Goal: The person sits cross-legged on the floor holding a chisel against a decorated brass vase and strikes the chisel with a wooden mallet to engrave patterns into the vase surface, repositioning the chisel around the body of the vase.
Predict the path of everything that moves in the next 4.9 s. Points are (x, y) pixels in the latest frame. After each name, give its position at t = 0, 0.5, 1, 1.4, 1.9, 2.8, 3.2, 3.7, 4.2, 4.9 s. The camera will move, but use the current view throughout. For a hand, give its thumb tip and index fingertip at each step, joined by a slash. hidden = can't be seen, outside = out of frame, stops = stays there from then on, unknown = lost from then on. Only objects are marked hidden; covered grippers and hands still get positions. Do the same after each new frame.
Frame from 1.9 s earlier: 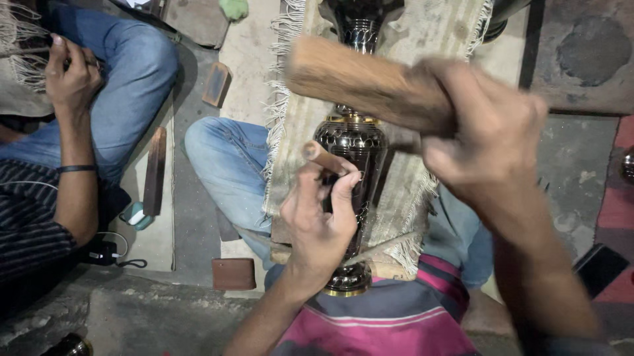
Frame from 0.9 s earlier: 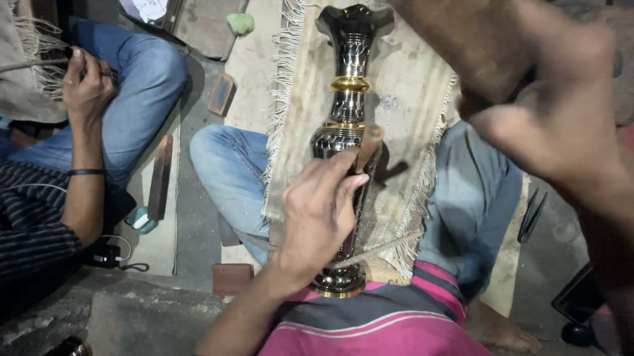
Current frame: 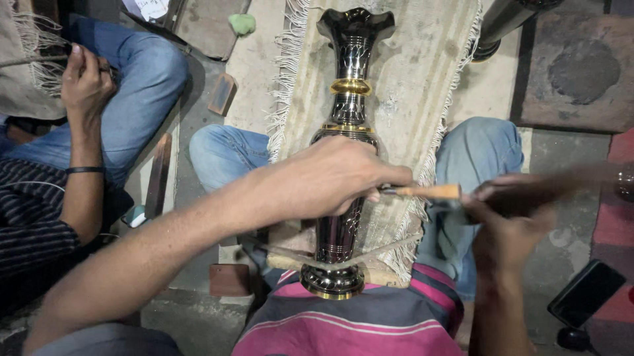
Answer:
wooden mallet stick: (545, 188) (513, 192) (398, 85) (360, 89) (313, 139) (538, 188) (530, 208) (541, 246) (548, 179) (519, 59)
chisel with orange wooden handle: (418, 191) (406, 166) (346, 158) (349, 162) (318, 182) (436, 175) (433, 197) (438, 211) (434, 180) (382, 144)
left hand: (369, 192)/(407, 180) (375, 186)/(398, 157) (347, 183)/(341, 153) (349, 184)/(342, 164) (341, 192)/(325, 188) (397, 179)/(438, 166) (391, 187)/(435, 188) (397, 195)/(418, 191) (386, 189)/(416, 171) (370, 177)/(370, 155)
right hand: (476, 195)/(509, 185) (462, 207)/(494, 189) (436, 122)/(433, 62) (430, 130)/(399, 83) (408, 131)/(388, 90) (465, 184)/(492, 171) (477, 182)/(506, 180) (476, 200)/(510, 193) (505, 188)/(534, 181) (504, 129)/(500, 91)

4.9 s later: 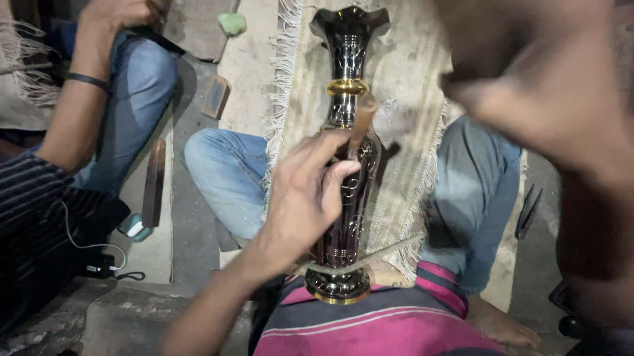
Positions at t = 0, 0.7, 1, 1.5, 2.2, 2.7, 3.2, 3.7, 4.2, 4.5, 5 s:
wooden mallet stick: (490, 30) (334, 77) (330, 21) (379, 99) (406, 87) (419, 113) (445, 70) (326, 56) (365, 39) (439, 78) (537, 184)
chisel with orange wooden handle: (360, 129) (341, 134) (342, 141) (317, 151) (269, 94) (269, 82) (324, 137) (309, 144) (341, 132) (379, 128) (407, 178)
left hand: (350, 163)/(348, 140) (344, 163)/(335, 144) (345, 164)/(340, 147) (326, 163)/(327, 157) (309, 110)/(286, 96) (311, 95)/(287, 78) (349, 154)/(327, 136) (338, 157)/(311, 144) (342, 151)/(329, 128) (354, 163)/(362, 128) (353, 164)/(394, 166)
right hand: (481, 104)/(474, 64) (407, 82)/(376, 25) (417, 97)/(400, 48) (441, 118)/(428, 67) (387, 162)/(403, 128) (390, 173)/(405, 144) (409, 132)/(428, 107) (438, 68)/outside (476, 79)/(439, 35) (462, 92)/(470, 64) (460, 171)/(493, 165)

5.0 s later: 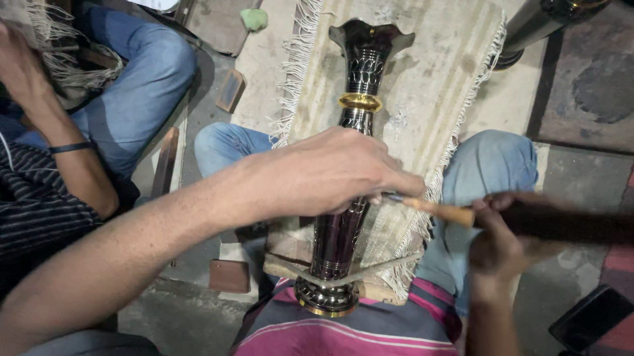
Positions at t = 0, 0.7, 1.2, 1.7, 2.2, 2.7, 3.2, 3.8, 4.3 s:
wooden mallet stick: (565, 224) (515, 104) (521, 43) (379, 95) (398, 98) (427, 81) (515, 170) (569, 235) (516, 235)
chisel with orange wooden handle: (426, 207) (352, 146) (369, 143) (343, 158) (333, 169) (365, 163) (421, 185) (427, 210) (431, 228)
left hand: (370, 184)/(413, 192) (356, 178)/(347, 143) (361, 175)/(358, 141) (356, 180)/(345, 163) (358, 183)/(339, 177) (361, 185)/(354, 165) (371, 198)/(401, 180) (380, 208)/(412, 194) (367, 205)/(408, 210)
right hand: (481, 198)/(518, 197) (483, 162)/(518, 138) (494, 102)/(465, 46) (480, 108)/(457, 57) (496, 122)/(474, 73) (521, 119)/(503, 74) (502, 174)/(535, 169) (501, 207)/(531, 213) (484, 215)/(513, 211)

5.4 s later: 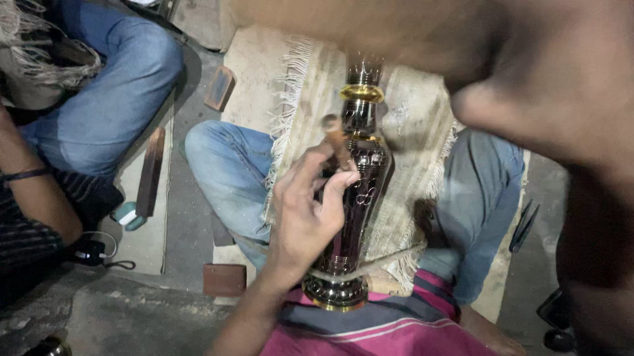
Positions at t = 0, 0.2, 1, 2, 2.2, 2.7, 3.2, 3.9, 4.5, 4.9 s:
wooden mallet stick: (396, 28) (331, 60) (353, 96) (415, 93) (444, 83) (555, 234) (511, 179) (379, 97) (294, 121) (312, 133)
chisel with orange wooden handle: (340, 145) (318, 159) (325, 159) (351, 157) (382, 153) (417, 211) (367, 159) (352, 153) (307, 170) (305, 175)
left hand: (347, 171)/(339, 151) (343, 174)/(332, 167) (344, 177)/(329, 166) (349, 177)/(342, 157) (354, 180)/(362, 150) (353, 199)/(404, 194) (354, 182)/(357, 145) (348, 176)/(342, 148) (335, 185)/(316, 174) (337, 187)/(316, 177)
right hand: (464, 87)/(442, 36) (459, 84)/(434, 62) (445, 88)/(426, 54) (499, 124)/(492, 85) (499, 127)/(500, 88) (504, 191)/(541, 190) (476, 183)/(493, 181) (447, 108)/(419, 47) (402, 107)/(388, 68) (404, 108)/(394, 73)

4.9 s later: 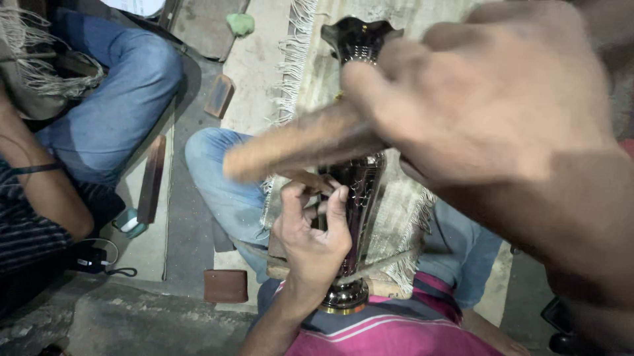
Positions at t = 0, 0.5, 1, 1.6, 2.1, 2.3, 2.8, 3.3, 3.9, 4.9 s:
wooden mallet stick: (317, 138) (255, 123) (389, 109) (508, 197) (557, 259) (541, 228) (313, 124) (370, 99) (392, 133) (278, 139)
chisel with orange wooden handle: (309, 180) (310, 180) (350, 167) (413, 206) (403, 242) (387, 177) (309, 177) (271, 149) (273, 72) (306, 192)
left hand: (341, 191)/(320, 182) (338, 191)/(318, 180) (347, 195)/(347, 159) (362, 208)/(391, 197) (374, 212)/(407, 221) (365, 197)/(391, 171) (333, 194)/(317, 181) (311, 162)/(286, 147) (316, 93)/(292, 75) (344, 199)/(322, 188)
right hand: (405, 114)/(396, 80) (381, 110)/(381, 37) (462, 109)/(450, 62) (484, 178)/(516, 175) (489, 199)/(513, 204) (472, 191)/(504, 190) (388, 126)/(367, 80) (403, 144)/(397, 79) (385, 188)/(414, 159) (405, 147)/(378, 92)

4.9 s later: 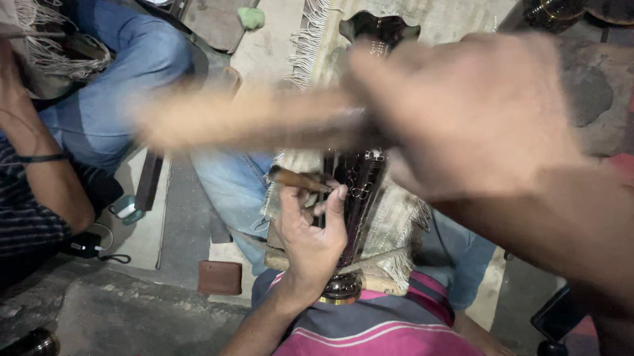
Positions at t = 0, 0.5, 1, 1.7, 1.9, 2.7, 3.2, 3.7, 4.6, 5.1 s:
wooden mallet stick: (277, 119) (360, 100) (482, 64) (473, 141) (505, 195) (399, 132) (518, 205) (553, 278) (572, 221) (506, 196)
chisel with orange wooden handle: (303, 182) (331, 168) (336, 172) (394, 181) (411, 204) (300, 61) (380, 155) (428, 240) (400, 188) (405, 204)
left hand: (341, 191)/(319, 178) (347, 190)/(335, 177) (347, 194)/(337, 172) (366, 202)/(376, 176) (366, 209)/(390, 194) (333, 84)/(320, 67) (364, 186)/(374, 153) (386, 224)/(424, 218) (377, 211)/(391, 185) (378, 216)/(394, 194)
right hand: (405, 134)/(381, 76) (446, 121)/(435, 62) (486, 144)/(504, 94) (476, 164)/(498, 133) (469, 187)/(495, 181) (366, 176)/(381, 148) (418, 194)/(438, 183) (475, 220)/(504, 224) (517, 208)/(552, 203) (510, 205)/(533, 179)

